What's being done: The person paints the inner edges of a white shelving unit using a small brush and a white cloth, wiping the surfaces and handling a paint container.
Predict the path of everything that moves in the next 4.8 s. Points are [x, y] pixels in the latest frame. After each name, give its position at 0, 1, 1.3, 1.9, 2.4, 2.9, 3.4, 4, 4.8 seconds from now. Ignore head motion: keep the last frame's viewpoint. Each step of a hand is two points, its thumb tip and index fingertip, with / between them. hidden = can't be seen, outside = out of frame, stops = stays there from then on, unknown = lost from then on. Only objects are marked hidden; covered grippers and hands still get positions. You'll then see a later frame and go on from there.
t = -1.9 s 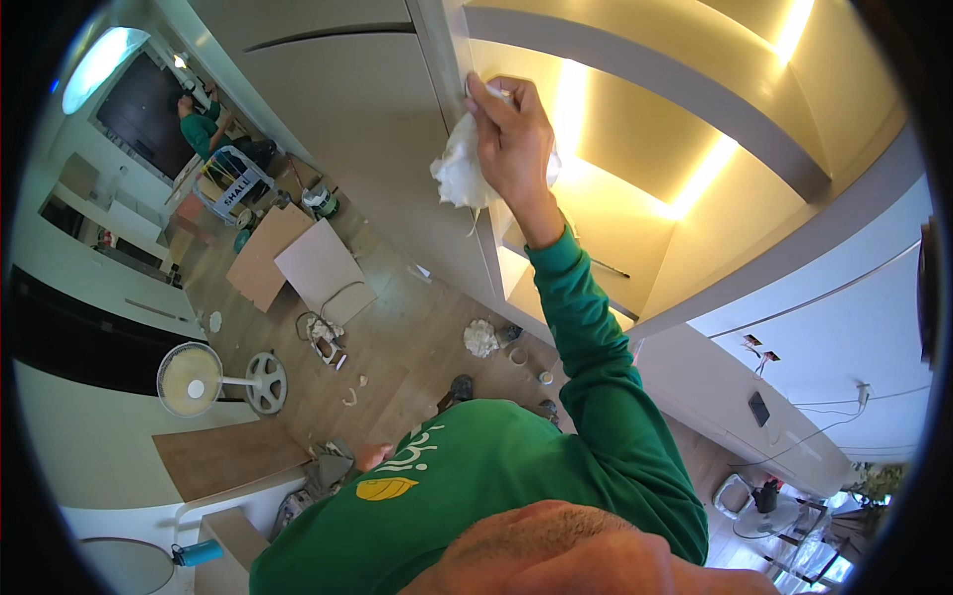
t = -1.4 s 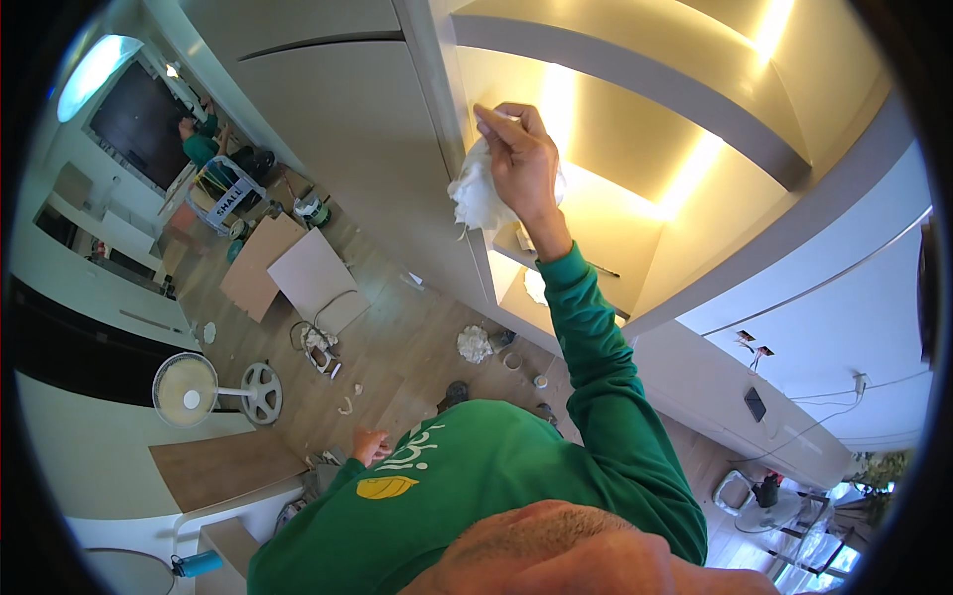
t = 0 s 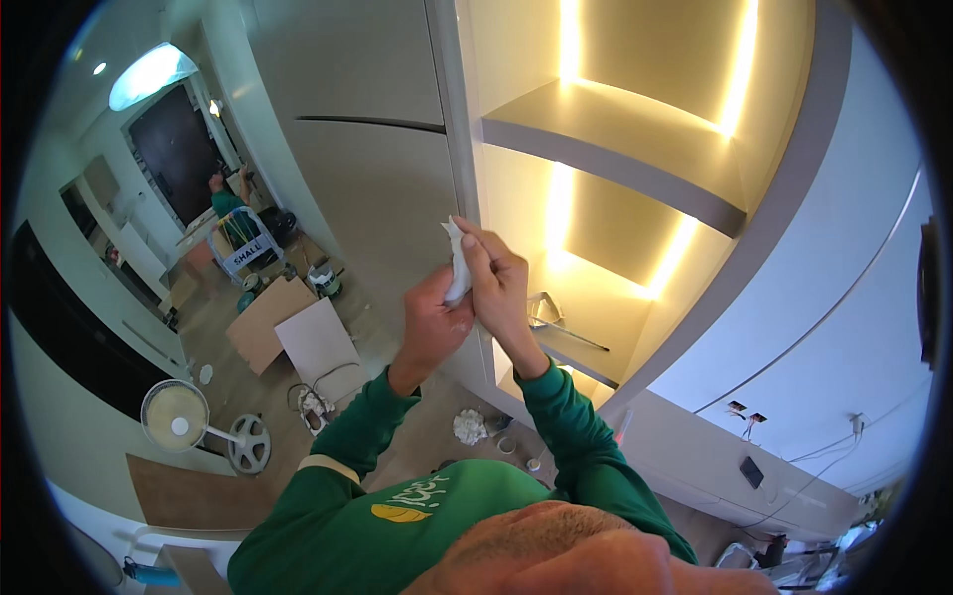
white cloth: [459, 271] [475, 183] [473, 173] [479, 140] [482, 136] [478, 10] outside [654, 209] [653, 203]
left hand: [477, 293]/[466, 271] [404, 441]/[392, 430] [404, 440]/[391, 430] [401, 441]/[389, 433] [400, 440]/[387, 432] [399, 440]/[386, 434] [377, 381]/[364, 371] unknown
right hand: [464, 243]/[457, 229] [486, 93]/[487, 89] [484, 79]/[482, 76] [480, 41]/[476, 38] [479, 41]/[477, 40] outside outside [665, 99]/[649, 101] [671, 90]/[646, 96]

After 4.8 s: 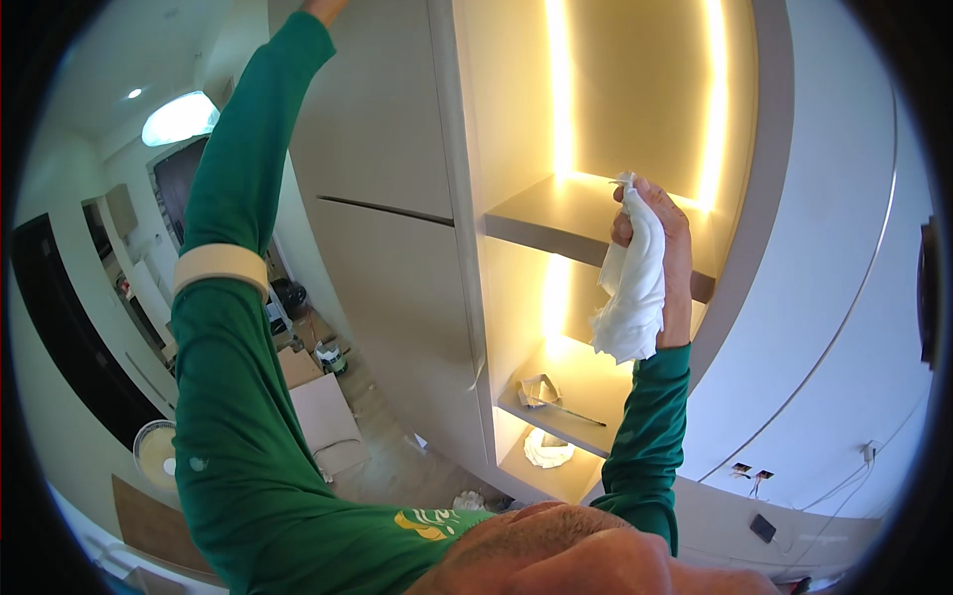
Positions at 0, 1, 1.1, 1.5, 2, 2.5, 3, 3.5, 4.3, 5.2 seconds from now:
white cloth: [633, 280] [628, 271] [622, 285] [536, 343] [509, 354] [500, 386] [503, 463] [492, 514] [531, 533] [563, 504]
strip of masking tape: hidden [390, 178] [390, 196] [401, 283] [414, 349] [426, 377] [464, 409] [467, 405] [462, 428] [394, 490]
left hand: outside [352, 277]/[353, 257] [351, 306]/[349, 287] [351, 421]/[352, 409] [355, 504]/[356, 492] [357, 532]/[357, 525] [355, 419]/[352, 410] [475, 333]/[471, 336] [456, 419]/[456, 423] [372, 499]/[369, 497]
right hand: [644, 179]/[625, 187] [632, 180]/[622, 179] [620, 188]/[614, 182] [489, 261]/[489, 273] [451, 274]/[469, 307] [446, 329]/[461, 343] [466, 414]/[474, 424] [457, 469]/[461, 474] [480, 504]/[491, 500] [529, 470]/[536, 470]

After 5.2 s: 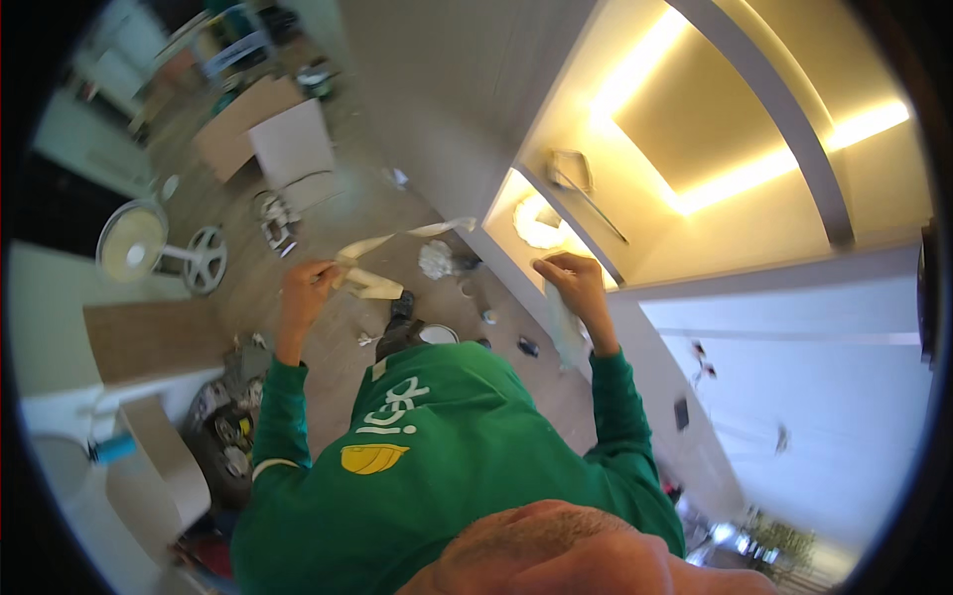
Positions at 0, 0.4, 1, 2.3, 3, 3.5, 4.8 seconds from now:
white cloth: [561, 320] [445, 294] [377, 253] [494, 30] [575, 5] outside hidden
strip of masking tape: [369, 256] [363, 250] [392, 210] [533, 277] [555, 304] [553, 295] [545, 320]
left hand: [342, 269]/[339, 264] [372, 237]/[372, 226] [382, 215]/[393, 209] outside/[504, 6] outside outside unknown
right hand: [537, 266]/[542, 266] [412, 235]/[414, 202] [400, 211]/[407, 201] [573, 291]/[581, 281] [587, 315]/[589, 307] [587, 306]/[590, 298] [580, 320]/[577, 312]

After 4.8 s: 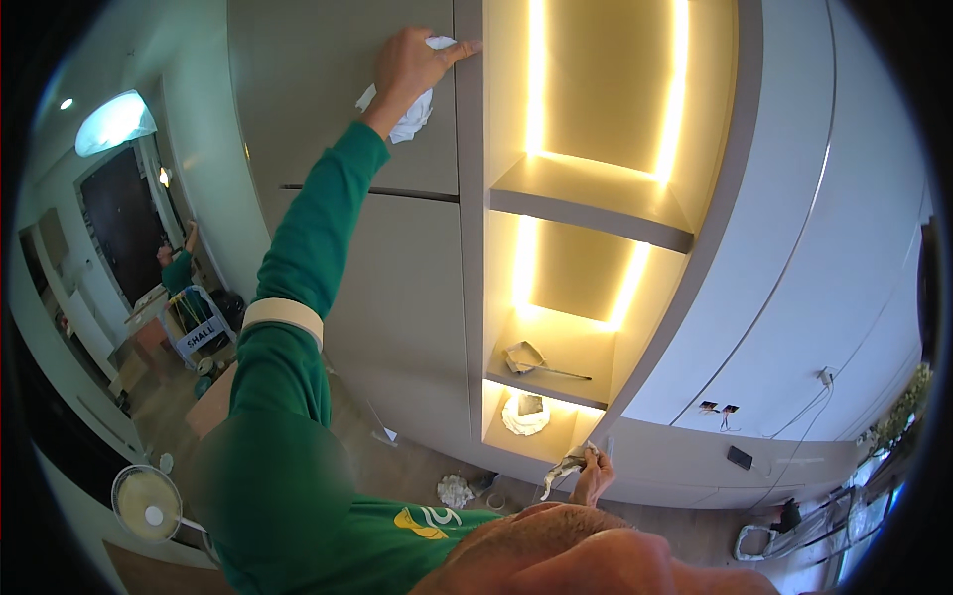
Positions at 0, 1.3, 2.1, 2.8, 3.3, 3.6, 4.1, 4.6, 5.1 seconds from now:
white cloth: [411, 104] [389, 97] [392, 110] [369, 108] [428, 474] [418, 482] [409, 482] [398, 464] [420, 430]
strip of masking tape: [566, 467] [560, 461] [554, 461] [545, 451] [510, 459] [460, 441] [445, 451] [405, 426] [405, 406]
left hand: [478, 50]/[432, 58] [453, 45]/[455, 35] [456, 56]/[456, 46] [443, 64]/[444, 60] [459, 448]/[466, 429] [445, 458]/[445, 453] [439, 459]/[447, 444] [408, 429]/[410, 437] [406, 413]/[414, 405]
right hand: [590, 449]/[585, 446] [582, 444]/[577, 441] [577, 447]/[573, 443] [563, 436]/[559, 431] [511, 441]/[510, 434] [453, 438]/[483, 411] [448, 450]/[474, 423] [462, 451]/[473, 442] [412, 436]/[433, 421]

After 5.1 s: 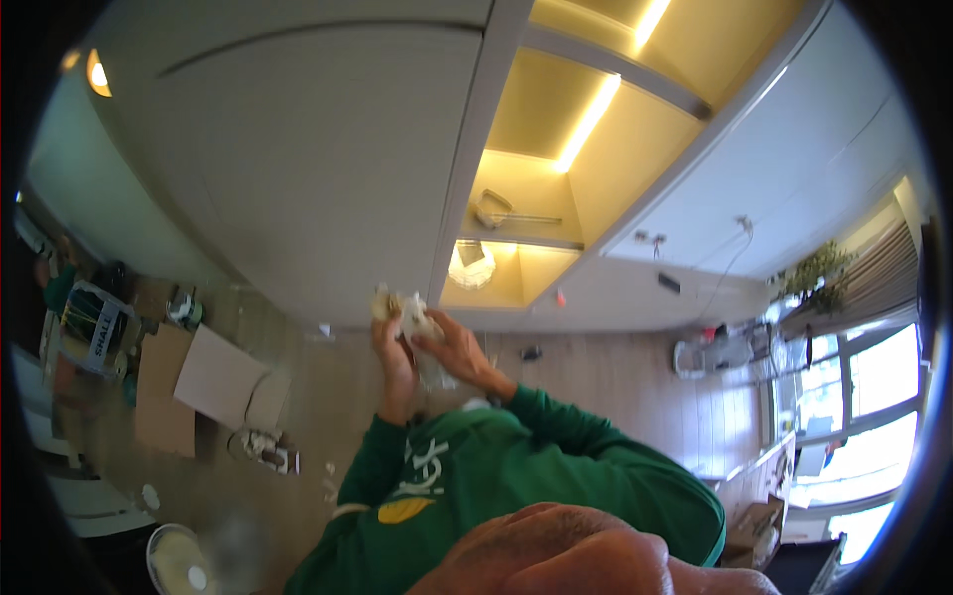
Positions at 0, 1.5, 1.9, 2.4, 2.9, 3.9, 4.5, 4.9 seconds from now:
white cloth: [417, 327] [421, 408] [380, 387] [374, 389] [365, 379] [367, 382] stops
strip of masking tape: [387, 305] [379, 379] [339, 351] [337, 350] [328, 340] [330, 343] stops
small thin paintbrush: [532, 219] [560, 199] outside hidden hidden hidden hidden hidden
left hand: [393, 314]/[394, 300] [387, 384]/[381, 376] [349, 358]/[341, 344] [344, 358]/[339, 347] [335, 351]/[331, 342] [337, 355]/[335, 344] stops
right hand: [416, 339]/[425, 310] [571, 192]/[561, 194] outside unknown

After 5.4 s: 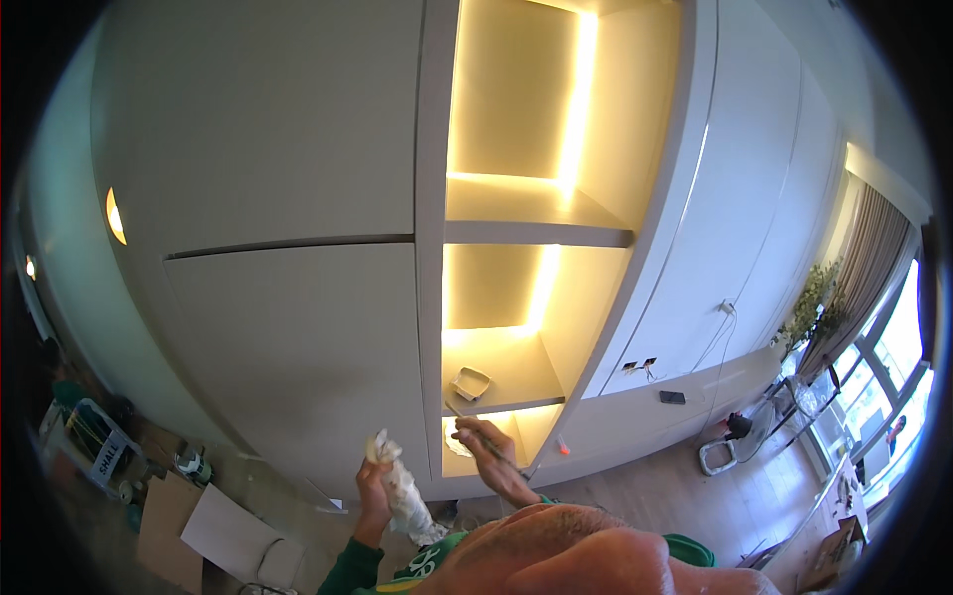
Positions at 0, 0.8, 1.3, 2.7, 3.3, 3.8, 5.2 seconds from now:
white cloth: [408, 503] [646, 427] [648, 440] [620, 470] [611, 473] [604, 476] [618, 468]
strip of masking tape: [383, 448] [567, 404] [505, 512] outside outside [454, 590] [484, 486]
small thin paintbrush: [485, 442] [666, 420] [668, 436] [639, 463] [629, 463] [621, 463] [637, 460]
left hand: [386, 464]/[389, 448] [561, 385]/[560, 379] [489, 503]/[485, 494] outside outside [431, 581]/[411, 571] [457, 469]/[462, 470]
right hand: [460, 434]/[459, 423] [660, 418]/[653, 398] [659, 435]/[654, 416] [626, 462]/[619, 445] unknown

